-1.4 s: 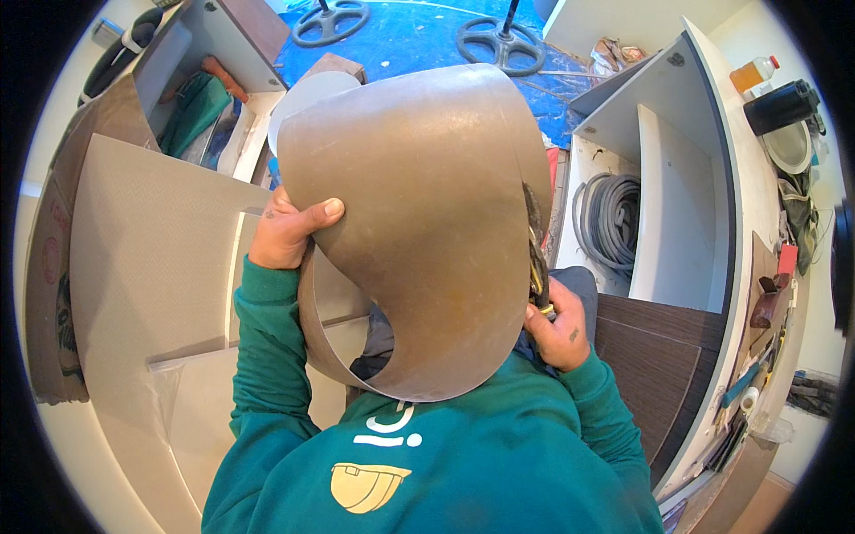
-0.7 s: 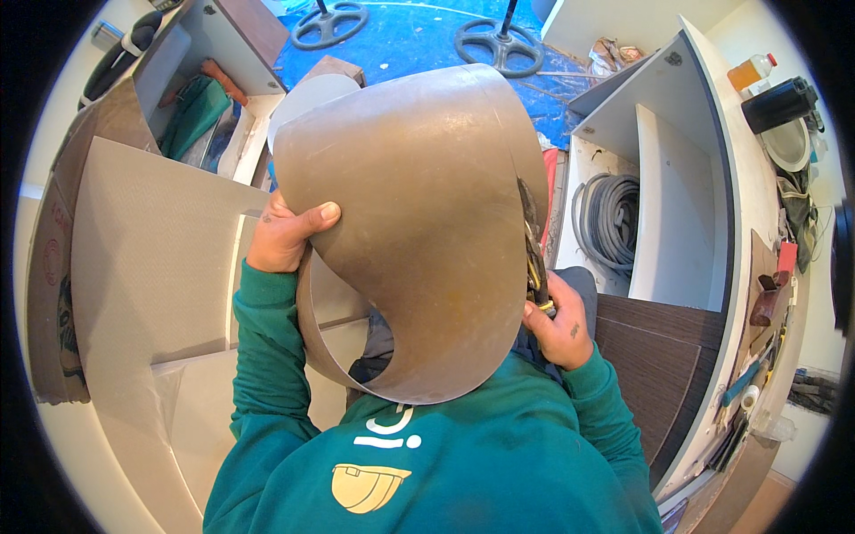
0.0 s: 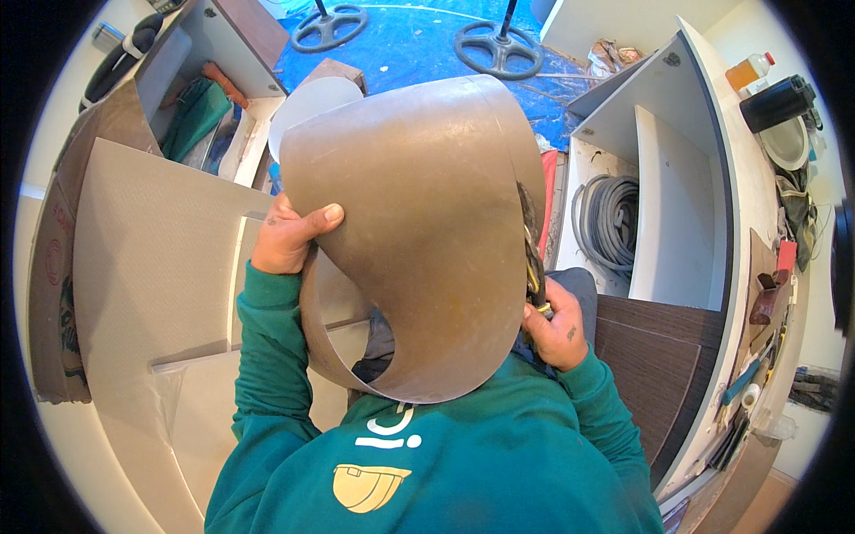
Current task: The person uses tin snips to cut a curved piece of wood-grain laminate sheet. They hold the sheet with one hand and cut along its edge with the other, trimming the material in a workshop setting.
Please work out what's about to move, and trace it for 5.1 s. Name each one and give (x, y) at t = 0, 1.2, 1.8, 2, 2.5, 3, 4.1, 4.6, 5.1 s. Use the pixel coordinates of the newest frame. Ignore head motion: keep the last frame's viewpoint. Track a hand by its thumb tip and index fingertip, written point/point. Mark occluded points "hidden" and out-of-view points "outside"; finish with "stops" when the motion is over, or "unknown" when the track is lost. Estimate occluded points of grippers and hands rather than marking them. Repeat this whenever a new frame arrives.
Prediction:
left hand: (335, 208)/(340, 170) (327, 179)/(333, 151) (323, 180)/(329, 155) (323, 180)/(329, 155) (324, 179)/(330, 155) (323, 180)/(329, 156) stops

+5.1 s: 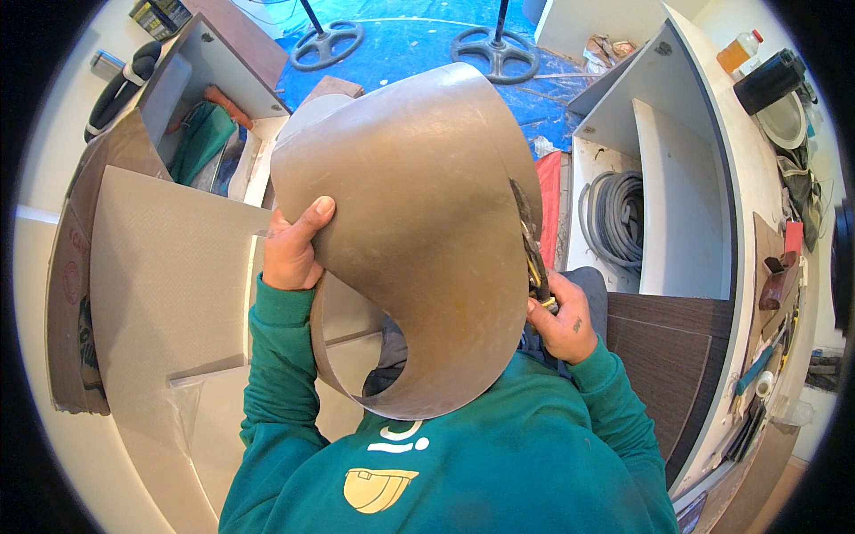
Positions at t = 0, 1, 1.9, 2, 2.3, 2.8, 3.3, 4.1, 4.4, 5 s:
right hand: (523, 303)/(522, 284) (524, 303)/(521, 275) (527, 314)/(524, 297) (527, 316)/(526, 299) (526, 317)/(527, 303) (523, 311)/(523, 295) (526, 306)/(524, 292) (521, 304)/(518, 291) (521, 303)/(519, 292) (521, 300)/(520, 282)

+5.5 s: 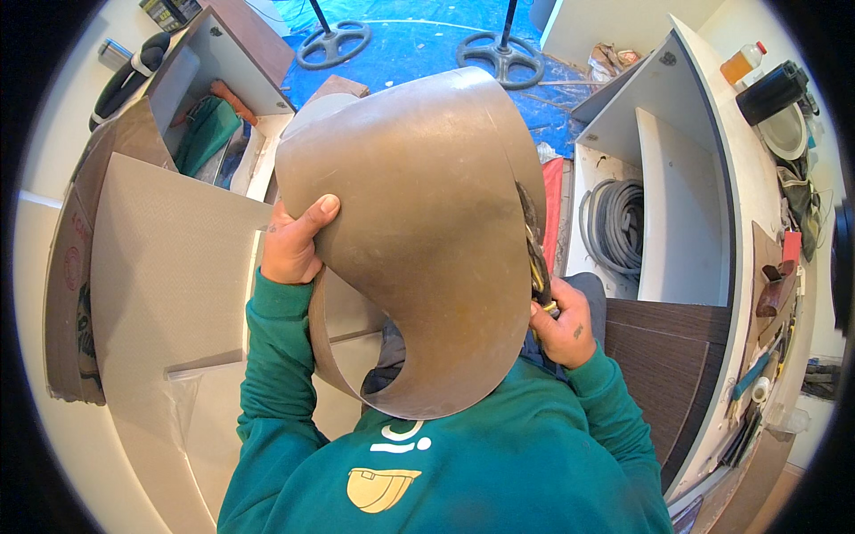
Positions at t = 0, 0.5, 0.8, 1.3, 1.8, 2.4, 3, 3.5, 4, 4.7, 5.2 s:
curled brown laminate sheet: (419, 230) (418, 230) (416, 229) (418, 230) (414, 226) (415, 227) (418, 237) (420, 231) (417, 229) (411, 189) (409, 218)
yellow-handled tin snips: (537, 263) (538, 262) (536, 262) (539, 260) (534, 256) (534, 254) (528, 252) (529, 252) (527, 254) (524, 213) (524, 263)
left hand: (329, 199)/(336, 172) (327, 201)/(332, 171) (326, 202)/(331, 170) (326, 202)/(329, 171) (324, 203)/(326, 171) (324, 204)/(325, 171) (317, 184)/(331, 162) (316, 173)/(335, 154) (311, 180)/(326, 156) (329, 133)/(340, 117) (305, 205)/(319, 177)
right hand: (524, 305)/(521, 287) (523, 306)/(523, 285) (522, 302)/(521, 283) (521, 300)/(521, 282) (519, 296)/(515, 274) (519, 296)/(517, 276) (519, 303)/(512, 276) (516, 301)/(509, 270) (515, 299)/(506, 276) (519, 255)/(524, 236) (518, 302)/(521, 273)

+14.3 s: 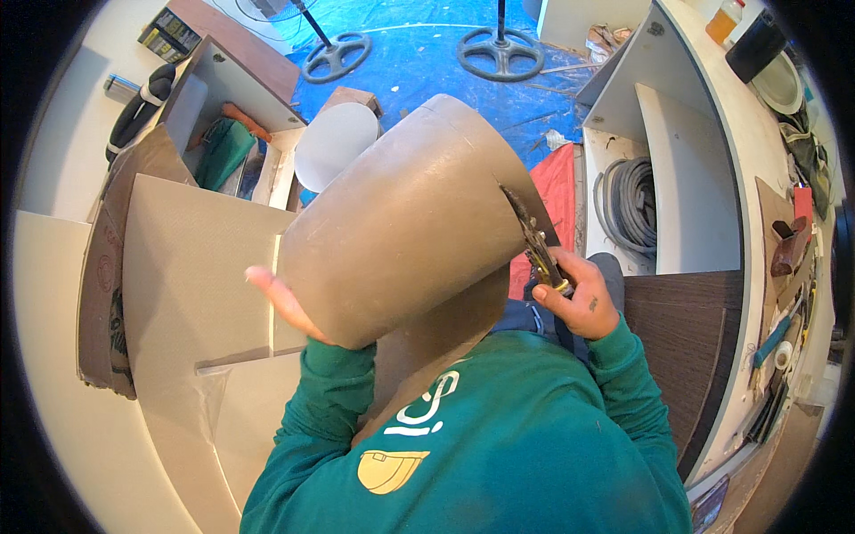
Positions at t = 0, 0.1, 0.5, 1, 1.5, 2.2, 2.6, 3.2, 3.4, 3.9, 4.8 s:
curled brown laminate sheet: hidden (412, 232) (415, 215) (432, 229) (429, 204) (408, 98) (405, 12) (415, 180) (408, 193) (414, 198) (423, 212)
yellow-handled tin snips: (537, 247) (538, 247) (551, 255) (553, 244) (548, 238) (578, 53) (597, 44) (536, 223) (535, 245) (544, 250) (563, 221)
right hand: (534, 291)/(537, 263) (536, 290)/(539, 261) (548, 303)/(548, 269) (549, 285)/(556, 246) (548, 282)/(548, 259) (569, 86)/(568, 97) (585, 73)/(575, 76) (535, 267)/(533, 249) (543, 288)/(539, 276) (554, 294)/(553, 288) (575, 262)/(533, 246)

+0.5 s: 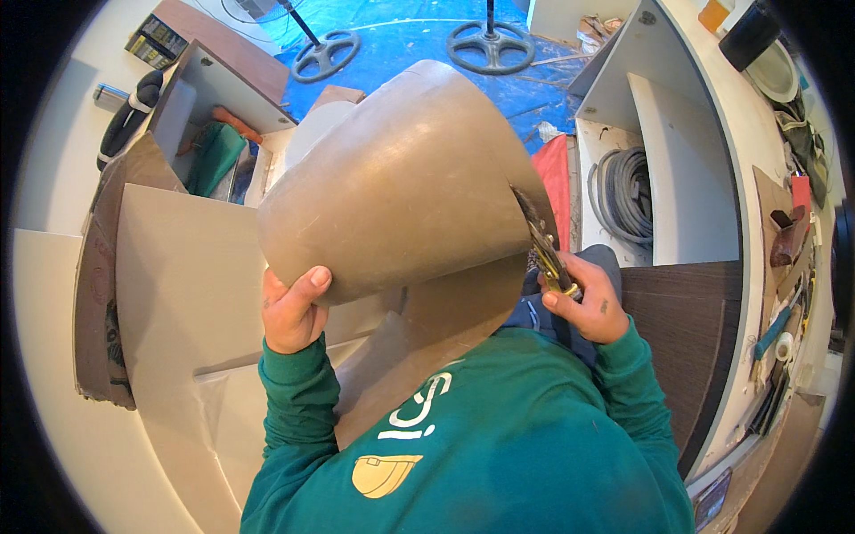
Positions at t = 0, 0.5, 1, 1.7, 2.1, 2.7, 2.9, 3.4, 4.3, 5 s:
curled brown laminate sheet: (405, 214) (422, 227) (419, 201) (394, 94) (387, 6) (404, 177) (397, 191) (404, 196) (413, 210) (432, 220)
yellow-handled tin snips: (545, 250) (547, 238) (542, 232) (568, 42) (588, 33) (529, 218) (529, 239) (539, 244) (557, 215) (551, 215)
left hand: (311, 272)/(312, 224) (316, 253)/(331, 222) (350, 247)/(346, 212) outside outside (321, 221)/(323, 196) (322, 236)/(325, 212) (329, 238)/(333, 216) (348, 261)/(351, 238) (387, 305)/(394, 293)
right hand: (544, 299)/(543, 264) (544, 280)/(550, 241) (543, 277)/(542, 253) (559, 76)/(559, 88) (576, 63)/(566, 66) (530, 262)/(527, 244) (538, 283)/(534, 271) (549, 290)/(549, 283) (570, 257)/(527, 241) (556, 246)/(524, 237)

